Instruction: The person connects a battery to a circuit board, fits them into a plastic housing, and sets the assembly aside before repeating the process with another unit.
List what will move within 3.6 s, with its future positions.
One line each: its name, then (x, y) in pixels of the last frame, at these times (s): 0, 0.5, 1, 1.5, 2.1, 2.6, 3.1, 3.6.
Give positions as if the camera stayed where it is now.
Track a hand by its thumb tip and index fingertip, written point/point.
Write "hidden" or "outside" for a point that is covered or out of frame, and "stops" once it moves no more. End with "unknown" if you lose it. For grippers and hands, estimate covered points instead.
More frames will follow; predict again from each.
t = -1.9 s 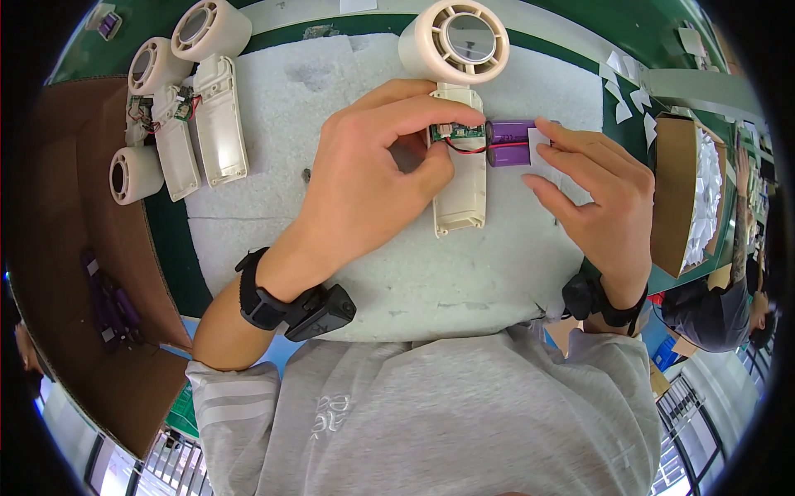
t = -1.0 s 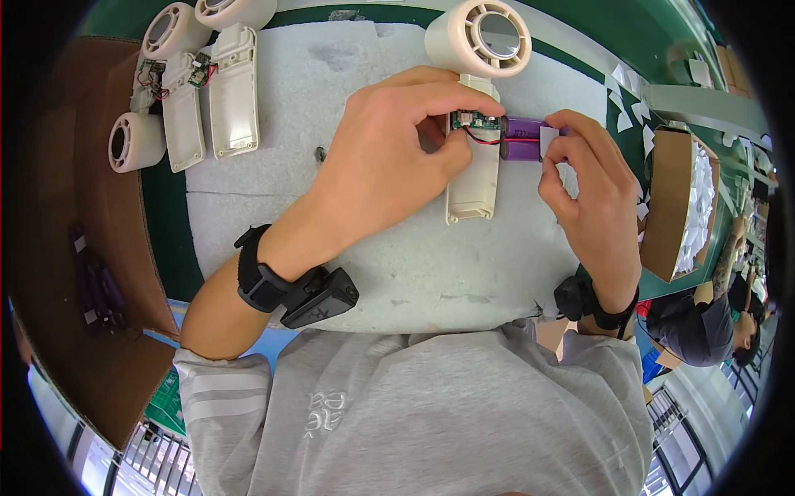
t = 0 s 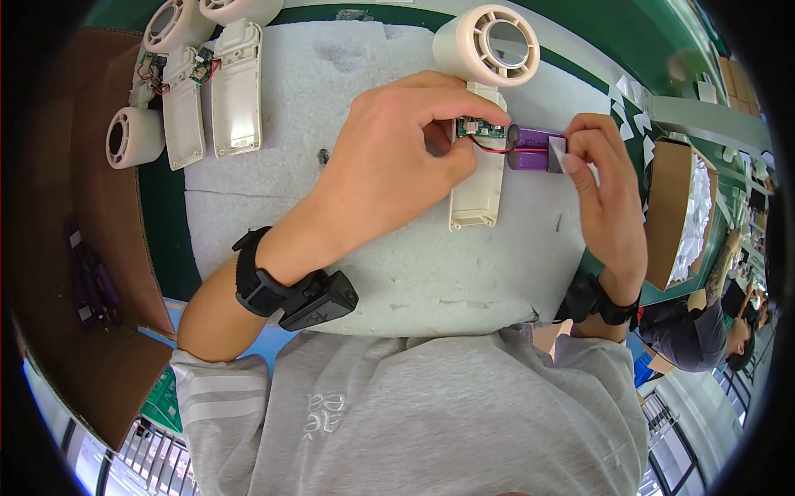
purple battery pack: (538, 150) (536, 151) (536, 228) (527, 231) (493, 197) (495, 193) (492, 184) (489, 176)
left hand: (450, 143)/(489, 122) (452, 141)/(490, 118) (459, 144)/(493, 117) (477, 147)/(506, 116) (473, 142)/(504, 116) (477, 142)/(507, 118) (469, 179)/(502, 121) (473, 163)/(504, 126)
right hand: (568, 156)/(577, 151) (526, 178)/(531, 114) (545, 253)/(511, 148) (527, 267)/(514, 171) (490, 232)/(496, 169) (492, 230)/(501, 192) (490, 228)/(517, 195) (486, 214)/(501, 147)

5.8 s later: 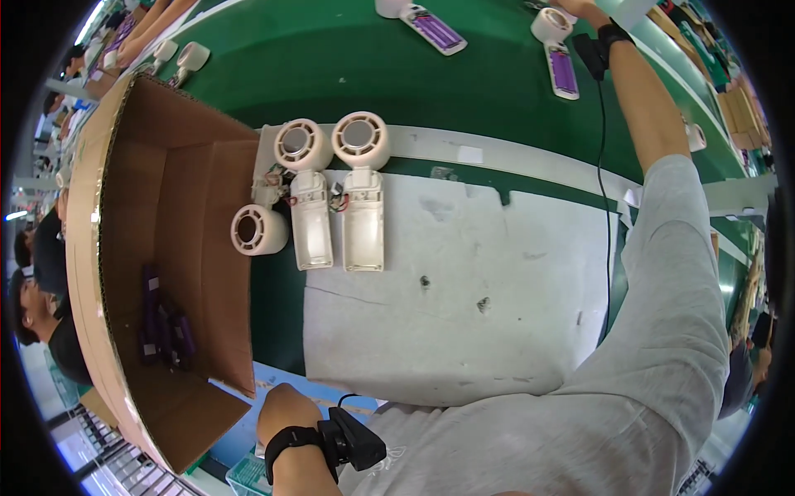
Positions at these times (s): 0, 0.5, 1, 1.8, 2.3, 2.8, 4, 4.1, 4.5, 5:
cream handheld fan housing with circuit board: hidden hidden (675, 234) (524, 264) (524, 264) (541, 271) (542, 276) stops
purple battery pack: hidden hidden hidden hidden (575, 346) (569, 310) (585, 303) (585, 303) (579, 310) (584, 296)
right hand: outside (659, 80)/(644, 60) (656, 225)/(673, 216) (547, 272)/(556, 259) (539, 321)/(578, 312) (540, 292)/(559, 291) (550, 308)/(566, 296) (555, 305)/(569, 292) (550, 300)/(552, 293) (549, 283)/(555, 272)

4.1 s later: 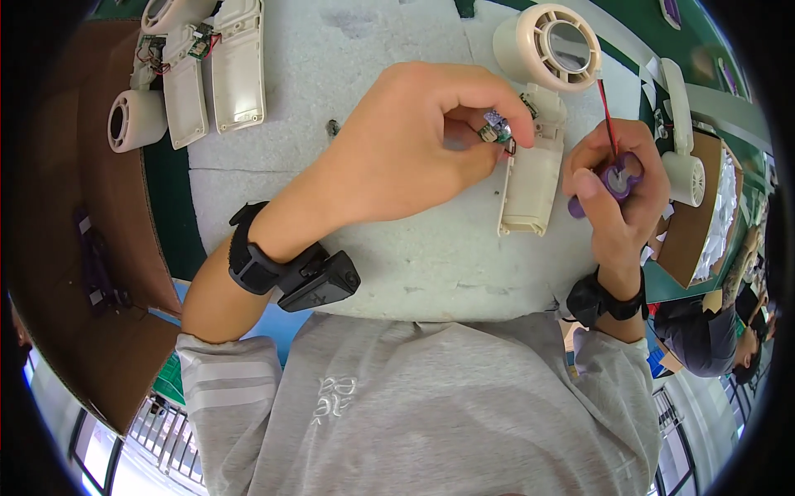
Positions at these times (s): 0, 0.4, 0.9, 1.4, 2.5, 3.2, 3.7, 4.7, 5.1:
purple battery pack: (610, 184) (599, 195) (608, 173) (593, 179) (589, 177) (586, 197) (580, 167) (586, 164) (600, 159)
left hand: (481, 151)/(512, 137) (510, 168)/(511, 139) (524, 137)/(518, 130) (499, 156)/(531, 116) (487, 146)/(529, 116) (519, 154)/(564, 116) (497, 142)/(544, 113) (502, 137)/(529, 116) (504, 139)/(532, 115)
right hand: (561, 177)/(582, 162) (552, 170)/(556, 160) (550, 145)/(560, 125) (540, 156)/(545, 138) (535, 156)/(543, 144) (530, 167)/(543, 167) (539, 142)/(571, 108) (539, 142)/(559, 103) (548, 142)/(565, 111)

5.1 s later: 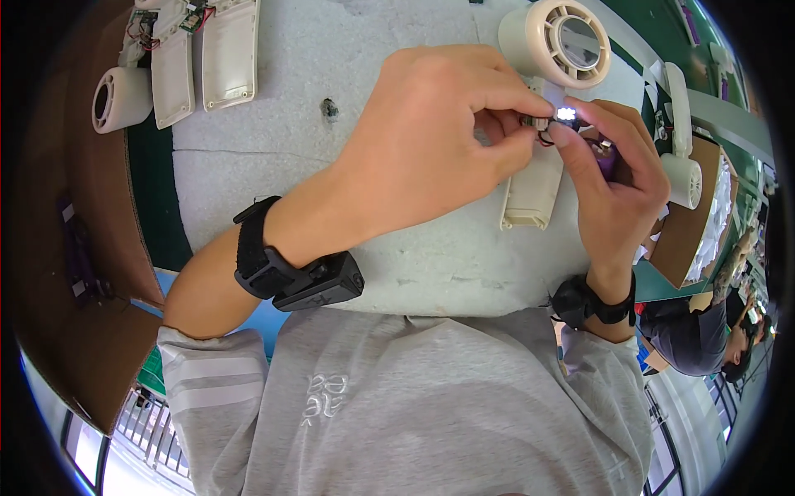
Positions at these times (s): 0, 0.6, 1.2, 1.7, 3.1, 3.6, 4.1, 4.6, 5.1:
cream handheld fan housing with circuit board: (542, 119) (541, 120) (543, 121) (531, 125) (513, 86) (514, 88) (511, 86) (511, 81) (508, 90)
purple battery pack: (602, 157) (600, 169) (606, 157) (586, 189) (555, 139) (558, 138) (564, 139) (568, 139) (559, 211)
left hand: (506, 131)/(536, 108) (505, 130)/(546, 101) (507, 119)/(552, 107) (517, 141)/(556, 119) (485, 113)/(524, 86) (489, 107)/(529, 81) (488, 108)/(524, 82) (489, 100)/(523, 74) (490, 110)/(524, 81)
right hand: (551, 137)/(570, 107) (552, 137)/(567, 114) (561, 131)/(578, 113) (552, 191)/(559, 138) (574, 160)/(578, 151) (578, 164)/(583, 160) (602, 160)/(608, 146) (571, 161)/(586, 106) (572, 248)/(533, 111)

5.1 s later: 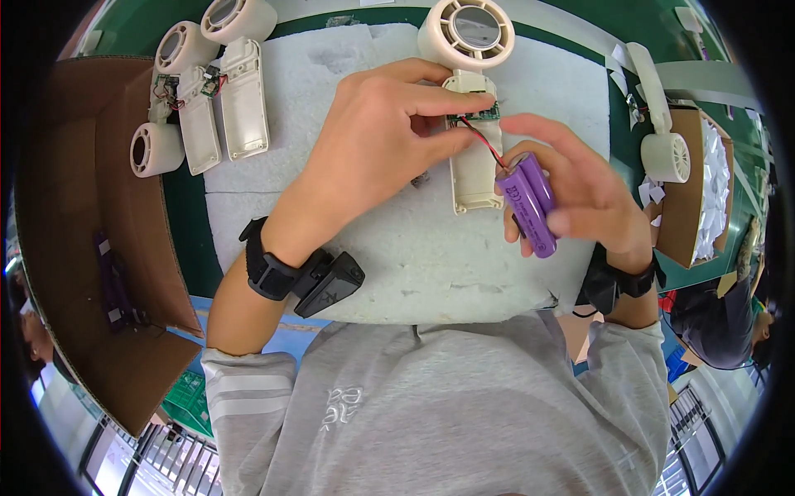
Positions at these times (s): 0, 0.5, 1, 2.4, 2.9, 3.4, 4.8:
cream handheld fan housing with circuit board: (471, 109) (489, 114) (499, 116) (523, 103) (534, 92) (540, 86) (554, 103)
purple battery pack: (529, 205) (516, 214) (496, 195) (511, 168) (521, 165) (529, 161) (539, 168)
left hand: (459, 130)/(482, 99) (461, 133)/(496, 104) (464, 129)/(492, 102) (482, 148)/(494, 103) (491, 154)/(497, 106) (491, 145)/(496, 99) (482, 146)/(489, 114)
right hand: (546, 235)/(496, 123) (517, 243)/(497, 164) (506, 224)/(488, 158) (511, 206)/(511, 166) (515, 205)/(530, 181) (516, 199)/(551, 184) (506, 208)/(516, 135)

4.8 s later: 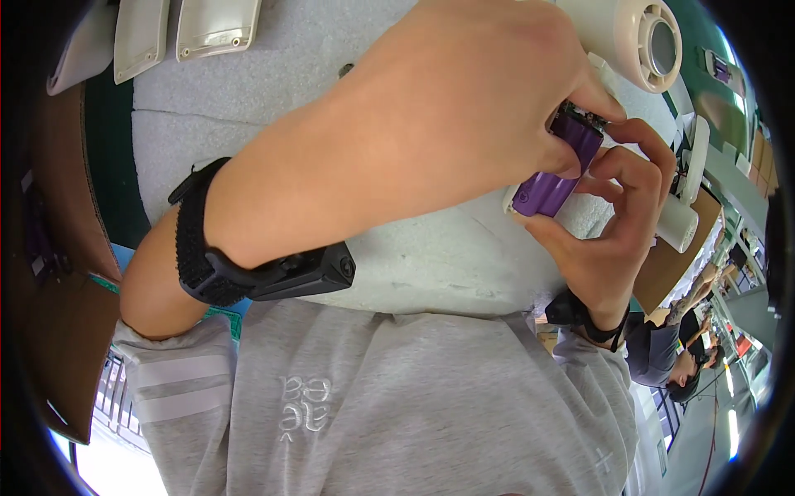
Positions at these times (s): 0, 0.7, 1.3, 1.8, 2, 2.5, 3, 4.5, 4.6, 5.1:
cream handheld fan housing with circuit board: (591, 105) (549, 85) hidden hidden hidden hidden hidden hidden hidden hidden
purple battery pack: (558, 166) (528, 137) hidden hidden hidden hidden hidden hidden hidden hidden
cream handheld fan housing with circuit board: (688, 188) (688, 188) (680, 136) (714, 138) (581, 97) (520, 100) (496, 106) (479, 136) (473, 138) (497, 145)
purple battery pack: hidden hidden hidden hidden hidden hidden hidden (616, 223) (606, 227) (582, 244)
left hand: (563, 154)/(579, 118) (562, 140)/(611, 89) (593, 71)/(580, 52) unknown
right hand: (529, 209)/(594, 154) (521, 203)/(564, 127) (674, 142)/(696, 130) (683, 182)/(700, 193) (583, 182)/(586, 183) (544, 184)/(539, 191) (532, 188)/(533, 192) (588, 225)/(599, 200) (574, 223)/(593, 210) (542, 212)/(575, 203)

